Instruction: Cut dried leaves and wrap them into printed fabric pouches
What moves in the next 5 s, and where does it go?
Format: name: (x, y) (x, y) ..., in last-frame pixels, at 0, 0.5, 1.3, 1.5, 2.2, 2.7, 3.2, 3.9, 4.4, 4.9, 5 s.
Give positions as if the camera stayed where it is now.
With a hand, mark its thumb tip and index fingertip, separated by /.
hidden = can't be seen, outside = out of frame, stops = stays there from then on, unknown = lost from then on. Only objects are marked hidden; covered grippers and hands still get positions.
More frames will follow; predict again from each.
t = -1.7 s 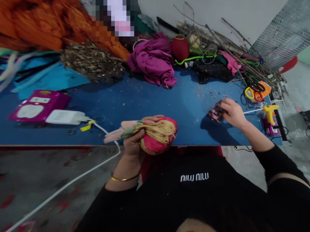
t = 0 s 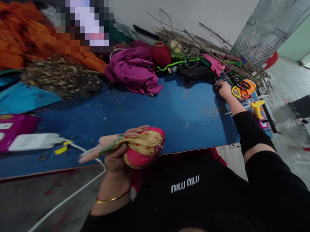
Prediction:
black floral cloth: (218, 86) (222, 107) (222, 107) (220, 102) (220, 104) (208, 114) (242, 133) (230, 106) (226, 118) (237, 124) (236, 115)
left hand: (129, 143)/(131, 138) (128, 145)/(131, 138) (129, 147)/(132, 140) (128, 147)/(132, 138) (126, 150)/(133, 140) (126, 152)/(134, 141) (129, 151)/(131, 141) (128, 150)/(131, 140) (128, 150)/(136, 141) (127, 152)/(136, 142) (128, 151)/(138, 141)
right hand: (219, 89)/(216, 84) (226, 107)/(218, 104) (227, 107)/(223, 104) (225, 102)/(219, 98) (226, 102)/(221, 103) (210, 115)/(212, 119) (247, 131)/(246, 134) (239, 105)/(235, 104) (234, 122)/(231, 125) (245, 125)/(241, 125) (244, 117)/(240, 116)

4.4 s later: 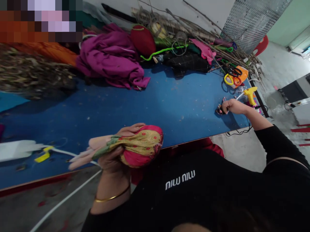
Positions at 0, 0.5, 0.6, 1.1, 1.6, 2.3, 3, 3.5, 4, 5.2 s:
pink and yellow printed fabric pouch: (139, 146) (140, 146) (140, 146) (140, 145) (140, 145) (153, 120) (187, 100) (188, 96) (195, 100) (196, 102)
black floral cloth: (222, 108) (232, 113) (231, 104) (229, 123) (189, 103) (215, 67) (213, 70) stops
left hand: (123, 147)/(130, 136) (122, 148)/(130, 138) (123, 147)/(133, 137) (123, 147)/(132, 136) (124, 145)/(131, 138) (147, 110)/(148, 105) (189, 83)/(187, 73) (191, 88)/(175, 70) (199, 104)/(193, 92) (188, 84)/(193, 91)
right hand: (229, 111)/(227, 114) (240, 113)/(236, 113) (238, 105)/(235, 104) (239, 120)/(235, 123) (194, 104)/(195, 108) (221, 69)/(219, 64) (178, 107)/(175, 90) (184, 89)/(182, 87) (192, 95)/(198, 93) (197, 79)/(204, 91)

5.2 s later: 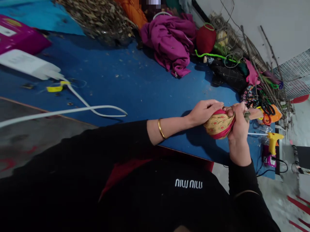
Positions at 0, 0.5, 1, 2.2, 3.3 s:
pink and yellow printed fabric pouch: (220, 122) (209, 128) (208, 130) (214, 123) (222, 122)
left hand: (224, 102)/(222, 109) (218, 103)/(214, 117) (219, 104)/(213, 119) (224, 113)/(223, 108) (220, 137)/(225, 111)
right hand: (237, 102)/(235, 116) (218, 123)/(215, 132) (214, 126)/(214, 133) unknown

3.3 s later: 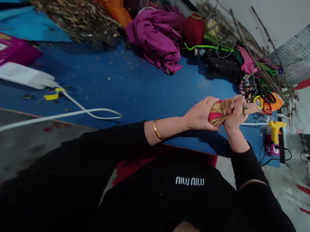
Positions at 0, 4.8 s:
left hand: (219, 130)/(221, 102) (217, 114)/(223, 101)

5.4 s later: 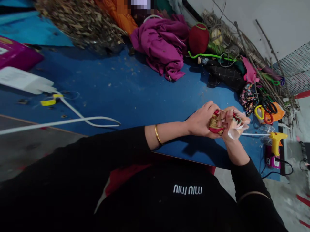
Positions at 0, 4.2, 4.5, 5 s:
pink and yellow printed fabric pouch: (217, 122) (215, 112) (215, 112) (211, 118)
left hand: (220, 135)/(220, 114) (223, 98)/(215, 109) (226, 96)/(215, 104) (221, 101)/(214, 108)
right hand: (229, 108)/(230, 115) (232, 94)/(225, 103) (238, 90)/(228, 100) (233, 100)/(222, 108)

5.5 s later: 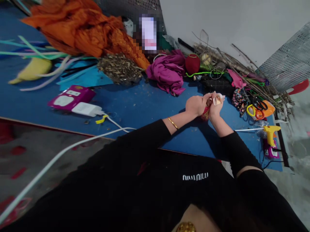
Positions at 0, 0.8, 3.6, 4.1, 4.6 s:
pink and yellow printed fabric pouch: (207, 109) (203, 119) (208, 119) (209, 120) (207, 117)
left hand: (210, 93)/(204, 107) (201, 108)/(207, 110) (211, 127)/(212, 112) (211, 130)/(213, 110) (206, 138)/(210, 110)
right hand: (217, 90)/(212, 99) (210, 110)/(208, 119) unknown

